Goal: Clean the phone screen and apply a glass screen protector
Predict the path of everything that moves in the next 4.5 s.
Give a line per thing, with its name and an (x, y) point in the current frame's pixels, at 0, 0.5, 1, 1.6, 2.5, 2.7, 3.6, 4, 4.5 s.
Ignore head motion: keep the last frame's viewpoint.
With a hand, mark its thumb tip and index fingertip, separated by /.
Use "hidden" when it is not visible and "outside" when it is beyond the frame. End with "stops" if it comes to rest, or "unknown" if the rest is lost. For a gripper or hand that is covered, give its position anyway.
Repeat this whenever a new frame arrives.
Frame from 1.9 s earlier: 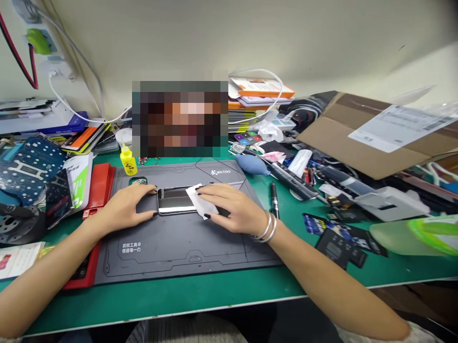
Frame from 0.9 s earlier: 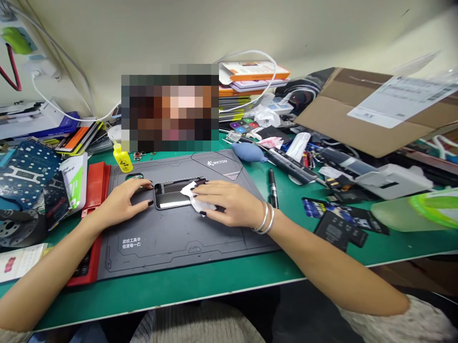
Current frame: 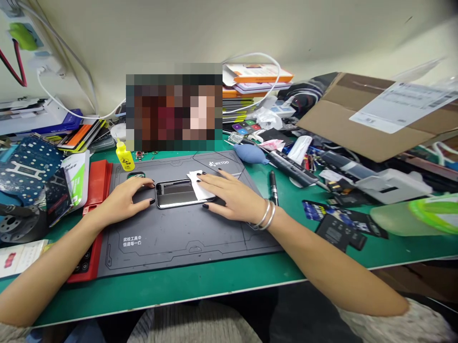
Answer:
white cleaning wipe: (202, 186) (196, 192) (201, 185) (198, 195) (197, 194) (202, 188) (200, 192) stops
right hand: (206, 205)/(194, 187) (203, 214)/(191, 193) (203, 212)/(191, 191) (202, 216)/(192, 196) (200, 223)/(189, 195) (203, 216)/(193, 191) (203, 219)/(192, 195) (204, 220)/(191, 194) (203, 216)/(191, 193)

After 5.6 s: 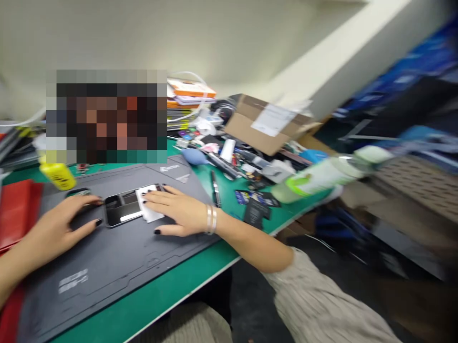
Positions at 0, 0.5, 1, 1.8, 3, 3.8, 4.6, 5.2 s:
right hand: (156, 231)/(144, 206) (159, 218)/(151, 204) (162, 232)/(148, 209) (165, 226)/(146, 211) (163, 227)/(144, 211) (185, 200)/(158, 196) (186, 201)/(159, 192) (186, 207)/(157, 207)

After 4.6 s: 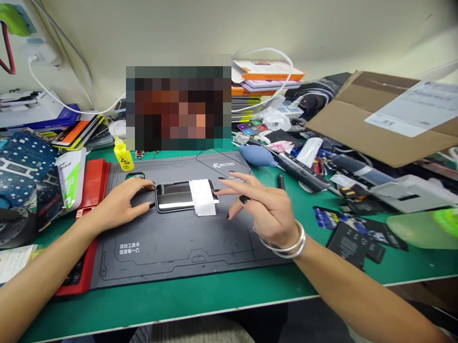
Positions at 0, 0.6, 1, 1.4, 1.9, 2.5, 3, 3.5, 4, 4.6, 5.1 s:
right hand: (247, 200)/(218, 183) (246, 207)/(213, 200) (246, 210)/(213, 200) (243, 206)/(211, 196) (244, 210)/(211, 200) (244, 209)/(212, 198) (244, 210)/(210, 200) (242, 208)/(209, 202) (244, 211)/(211, 206) (209, 219)/(196, 199) (207, 220)/(195, 203)

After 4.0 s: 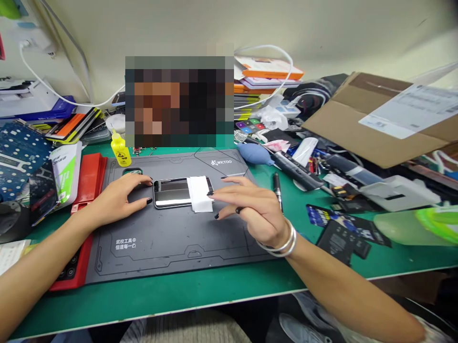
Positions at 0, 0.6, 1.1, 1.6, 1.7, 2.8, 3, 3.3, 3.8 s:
right hand: (241, 206)/(208, 201) (206, 214)/(193, 195) (204, 215)/(192, 198) (203, 220)/(190, 201) (203, 218)/(190, 199) (203, 211)/(192, 192) (201, 218)/(188, 197) (201, 215)/(189, 195) (203, 213)/(190, 195)

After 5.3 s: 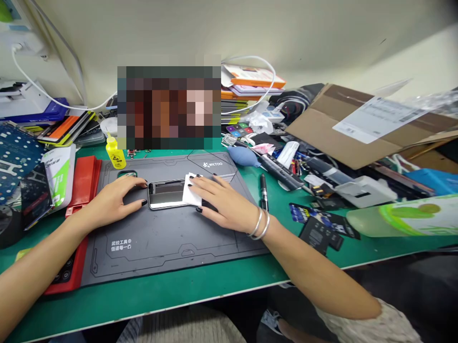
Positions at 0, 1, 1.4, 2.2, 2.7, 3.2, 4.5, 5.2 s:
white cleaning wipe: (192, 190) (188, 198) (191, 194) (192, 192) (194, 192) (190, 196) (190, 193) (187, 198)
right hand: (199, 210)/(186, 193) (198, 217)/(185, 199) (199, 214)/(186, 196) (198, 215)/(187, 197) (199, 214)/(188, 191) (198, 217)/(185, 197) (198, 217)/(185, 198) (197, 222)/(183, 200)

